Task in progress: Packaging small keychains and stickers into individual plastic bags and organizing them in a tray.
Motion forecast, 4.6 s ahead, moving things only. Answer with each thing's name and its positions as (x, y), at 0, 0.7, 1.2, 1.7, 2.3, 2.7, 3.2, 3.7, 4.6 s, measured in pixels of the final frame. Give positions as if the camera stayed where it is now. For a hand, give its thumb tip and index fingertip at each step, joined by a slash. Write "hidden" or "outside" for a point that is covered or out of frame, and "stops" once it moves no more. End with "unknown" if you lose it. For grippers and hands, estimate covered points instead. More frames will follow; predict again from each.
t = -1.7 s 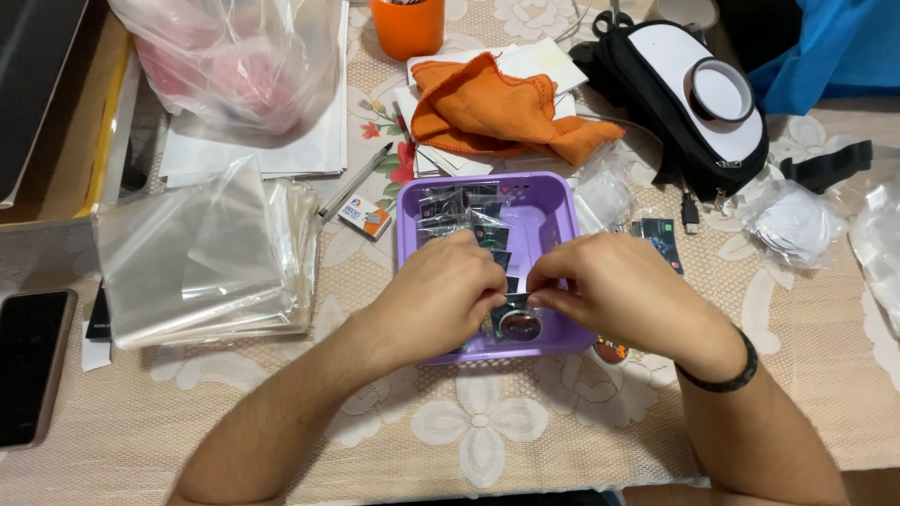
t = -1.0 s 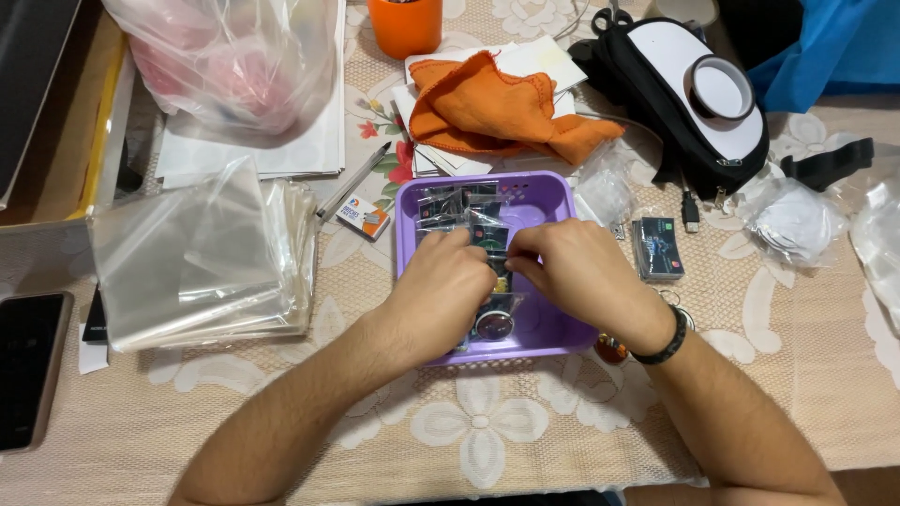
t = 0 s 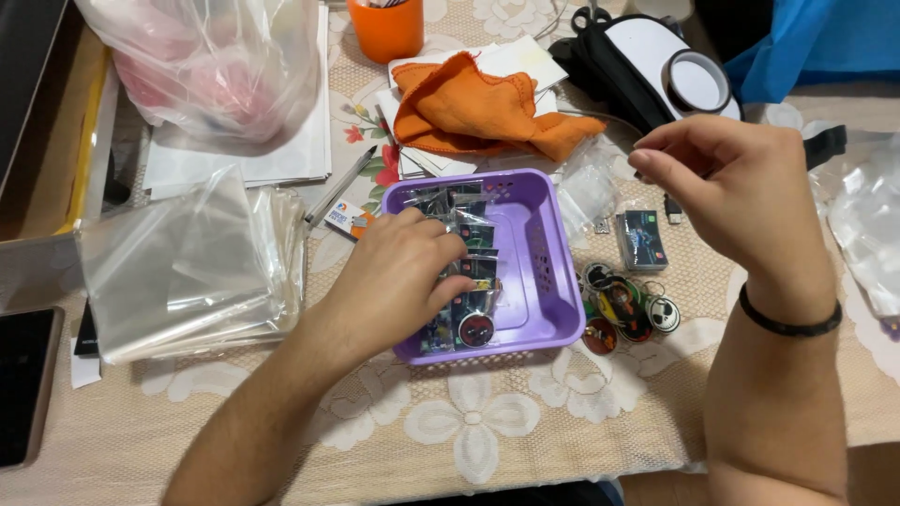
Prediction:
small clear plastic bag: hidden (586, 199) (578, 248) (605, 280) (556, 247) (563, 261) (548, 252) (548, 258) (564, 262)
dark brown keychain with metal ring: hidden hidden hidden hidden hidden hidden (625, 296) (625, 293) (642, 236)
left hand: (474, 287)/(455, 270) (484, 309)/(480, 282) (526, 247)/(538, 197) (577, 242)/(585, 217) (530, 201)/(541, 163) (562, 240)/(564, 200) (559, 214)/(572, 204) (557, 219)/(564, 209) (568, 241)/(573, 209)
right hand: (636, 156)/(640, 156) (581, 200)/(586, 199) (611, 202)/(584, 241) (598, 213)/(583, 261) (580, 245)/(568, 246) (582, 256)/(570, 252) (609, 279)/(605, 263) (607, 277)/(611, 275) (647, 182)/(637, 219)

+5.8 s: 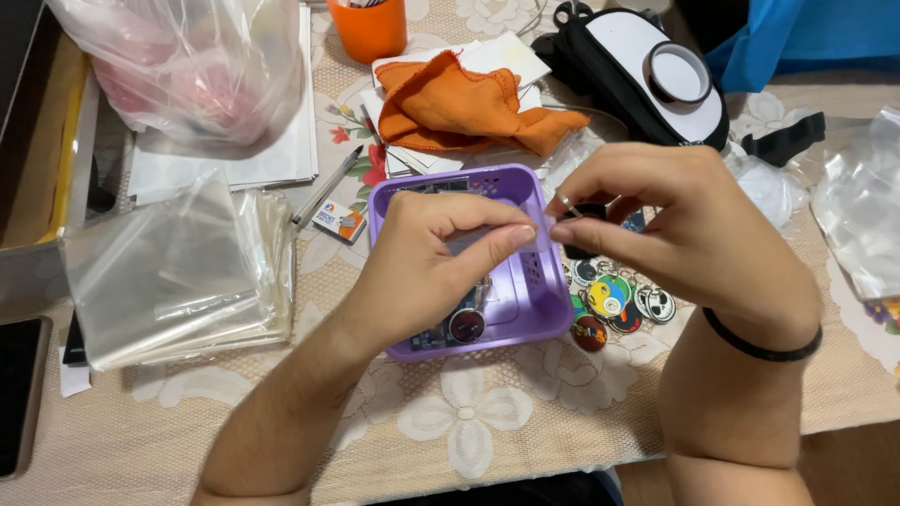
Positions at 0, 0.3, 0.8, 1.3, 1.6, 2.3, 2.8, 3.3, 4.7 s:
small clear plastic bag: (526, 247) (525, 232) (533, 236) (530, 249) (519, 265) (528, 268) (516, 267) (527, 246) (547, 210)
dark brown keychain with metal ring: (582, 229) (609, 190) (656, 222) (608, 249) (543, 261) (531, 261) (511, 274) hidden (535, 242)
left hand: (532, 234)/(537, 230) (522, 224)/(532, 217) (522, 233)/(528, 228) (529, 262)/(536, 240) (530, 268)/(553, 241) (533, 253)/(549, 223) (523, 232)/(546, 220) (530, 233)/(545, 213) (461, 195)/(520, 174)
right hand: (551, 240)/(561, 221) (614, 196)/(682, 138) (661, 223)/(726, 198) (635, 262)/(665, 238) (562, 274)/(581, 246) (574, 236)/(554, 219) (543, 251)/(561, 245) (546, 252)/(527, 243) (595, 194)/(588, 184)

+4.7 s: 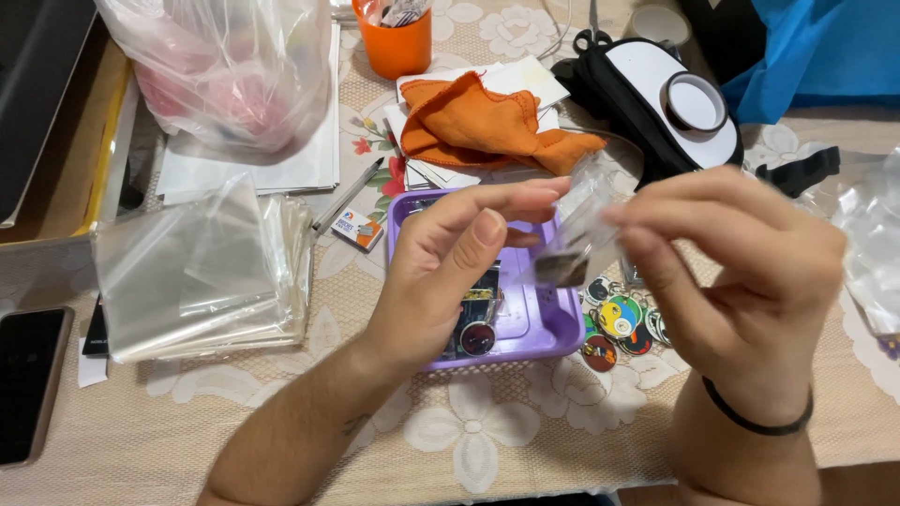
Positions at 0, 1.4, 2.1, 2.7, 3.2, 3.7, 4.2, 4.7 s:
small clear plastic bag: (577, 235) (567, 265) (571, 254) (556, 264) (544, 278) (541, 282) (530, 257) (526, 271)
dark brown keychain with metal ring: (562, 264) (555, 276) (532, 260) (535, 272) (527, 287) (525, 290) (523, 273) (520, 288)
left hand: (498, 217)/(552, 198) (552, 258)/(563, 237) (563, 274)/(572, 244) (553, 245)/(571, 239) (556, 254)/(573, 247) (555, 252)/(572, 246) (524, 216)/(540, 225) (527, 225)/(535, 215)
right hand: (626, 222)/(618, 212) (610, 272)/(610, 224) (588, 271)/(645, 204) (571, 299)/(589, 267) (563, 308)/(559, 294) (565, 304)/(551, 297) (660, 159)/(669, 140) (618, 219)/(619, 215)

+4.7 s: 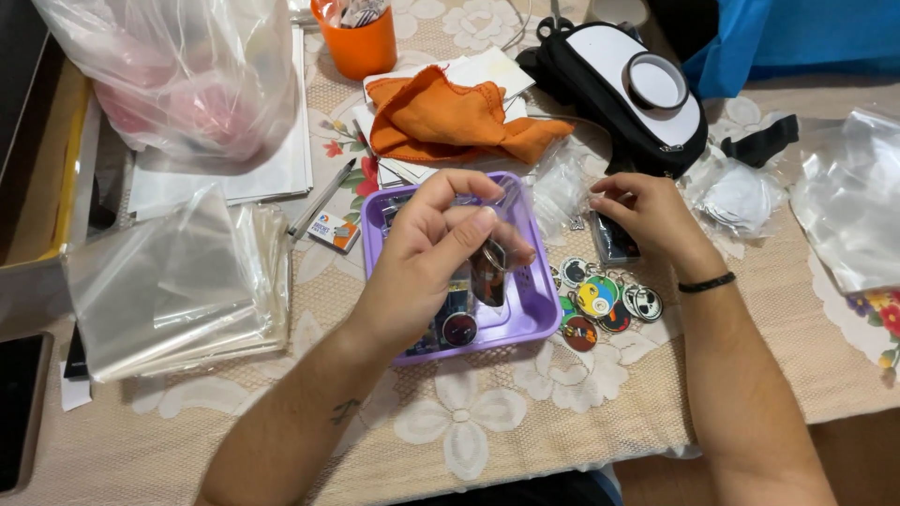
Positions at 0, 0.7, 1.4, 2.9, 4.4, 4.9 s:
small clear plastic bag: (492, 257) (467, 268) (457, 273) (489, 277) (470, 268) (473, 281)
dark brown keychain with metal ring: (488, 274) (465, 282) (453, 276) (471, 299) hidden hidden
clear packet of dark stickers: (613, 232) (533, 225) (529, 209) (549, 263) (515, 261) (516, 282)
left hand: (489, 212)/(497, 202) (490, 222)/(506, 191) (468, 248)/(497, 214) (492, 250)/(496, 280) (536, 320)/(528, 267) (535, 340)/(519, 293)
right hand: (591, 203)/(593, 198) (601, 176)/(611, 141) (581, 188)/(607, 161) (592, 234)/(552, 243) (590, 255)/(623, 235) (591, 257)/(551, 262)

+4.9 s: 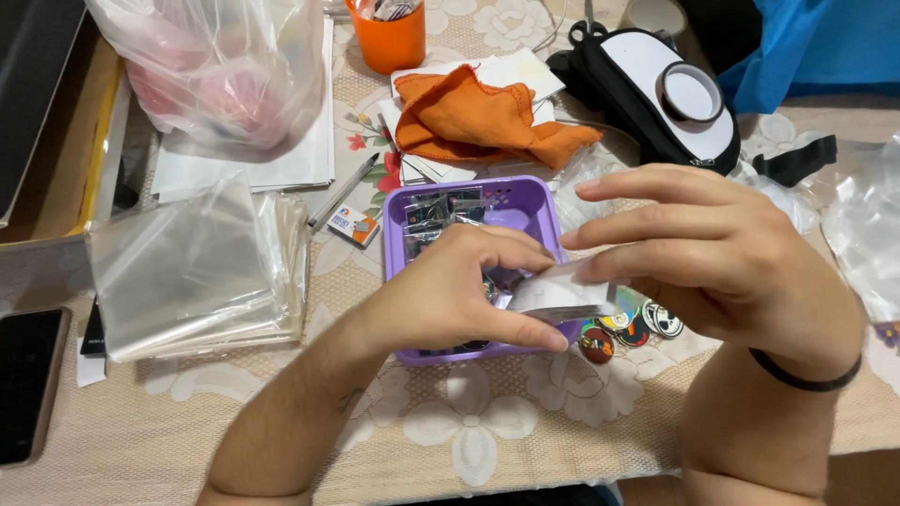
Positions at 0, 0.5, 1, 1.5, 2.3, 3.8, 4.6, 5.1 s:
small clear plastic bag: (502, 285) (505, 275) (524, 255) (514, 269) (565, 208) (579, 207) (565, 262) (572, 259)
dark brown keychain with metal ring: hidden hidden (523, 257) (512, 284) (543, 244) (548, 243) (527, 247) (536, 247)
clear packet of dark stickers: (562, 292) (564, 276) (659, 212) (635, 238) stops
dark card-style sticker with white back: (574, 281) (717, 301) (657, 235) (623, 189) (617, 243) (674, 213) (716, 336) (653, 291)
left hand: (565, 350)/(547, 300) (559, 334)/(562, 290) (549, 270)/(568, 231) (524, 247)/(541, 167) (543, 290)/(541, 191) (555, 283)/(544, 277) (506, 223)/(524, 222) (501, 223)/(523, 225)
right hand: (634, 270)/(588, 272) (741, 288)/(704, 280) (669, 226)/(665, 225) (635, 177)/(663, 145) (606, 195)/(612, 207) (675, 213)/(672, 175) (799, 438)/(853, 379) (743, 381)/(726, 322)

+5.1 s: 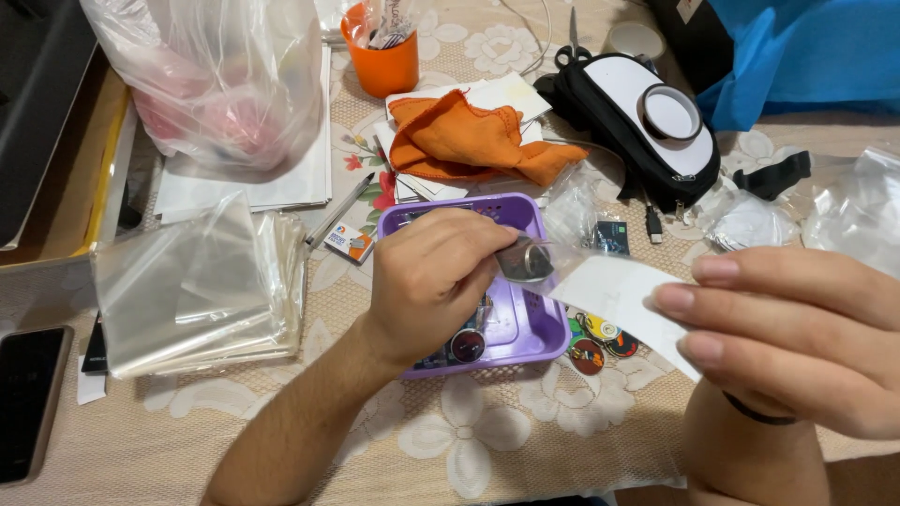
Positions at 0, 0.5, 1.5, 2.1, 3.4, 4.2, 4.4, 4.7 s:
small clear plastic bag: (558, 273) (574, 256) (578, 219) (567, 235) (563, 238) (515, 309) (508, 307) (507, 309)
dark brown keychain with metal ring: (525, 261) (536, 270) (532, 245) (520, 240) (522, 260) (484, 320) stops
dark card-style sticker with white back: (633, 301) (625, 240) (871, 149) (699, 263) (582, 229) (524, 306) (515, 304) (515, 307)
left hand: (491, 239)/(511, 242) (536, 283)/(537, 282) (525, 266)/(537, 243) (497, 240)/(513, 225) (518, 282)/(525, 271) (474, 319)/(491, 293) stops
right hand: (718, 384)/(699, 328) (650, 230)/(706, 216) outside (762, 269)/(789, 259) (618, 215)/(617, 203) (544, 281)/(539, 273) (537, 296)/(533, 293) (541, 294)/(534, 291)

